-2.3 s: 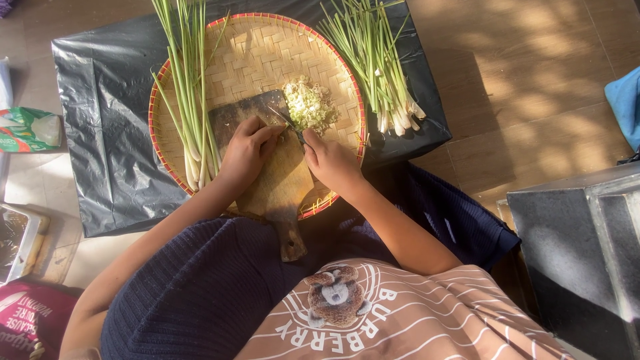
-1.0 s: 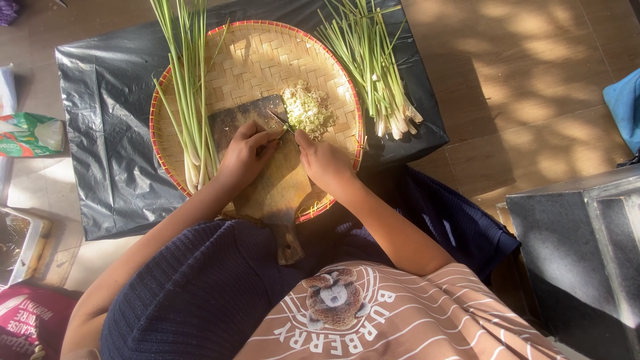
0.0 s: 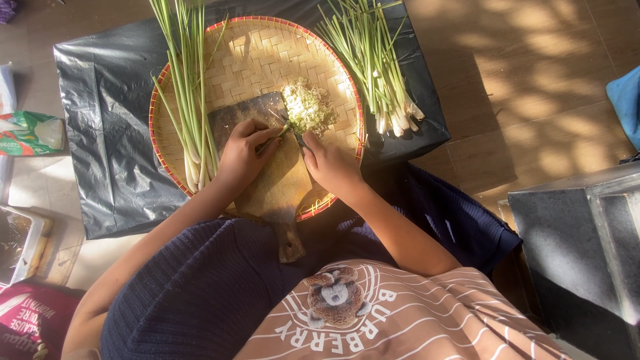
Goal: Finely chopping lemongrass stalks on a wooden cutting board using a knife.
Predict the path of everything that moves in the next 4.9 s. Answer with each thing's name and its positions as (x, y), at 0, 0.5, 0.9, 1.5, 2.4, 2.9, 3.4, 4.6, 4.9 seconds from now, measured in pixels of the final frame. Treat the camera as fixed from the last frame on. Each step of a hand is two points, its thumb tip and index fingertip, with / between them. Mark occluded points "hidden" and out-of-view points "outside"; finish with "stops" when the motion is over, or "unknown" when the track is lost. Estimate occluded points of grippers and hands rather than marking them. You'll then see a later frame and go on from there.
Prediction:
right hand: (307, 152)/(308, 146) (305, 147)/(295, 136) (316, 155)/(310, 141) (306, 151)/(306, 143) (319, 162)/(310, 154) (306, 151)/(303, 146) (303, 146)/(299, 138) (310, 142)/(309, 130) (308, 143)/(305, 130)

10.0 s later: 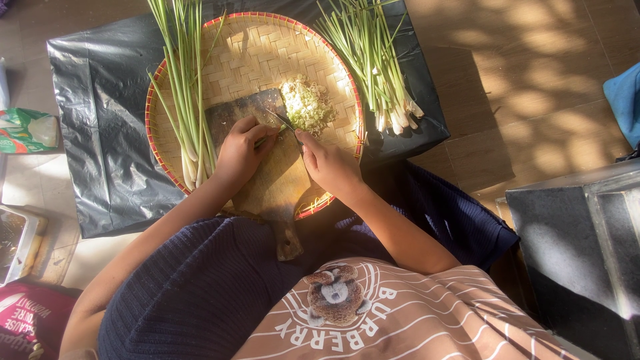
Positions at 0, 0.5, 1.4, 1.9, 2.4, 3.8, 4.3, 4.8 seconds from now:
right hand: (309, 149)/(299, 139) (305, 146)/(289, 133) (306, 148)/(303, 136) (302, 149)/(301, 139) (308, 144)/(307, 132) (308, 146)/(305, 131) (307, 147)/(295, 129) (306, 146)/(296, 124)

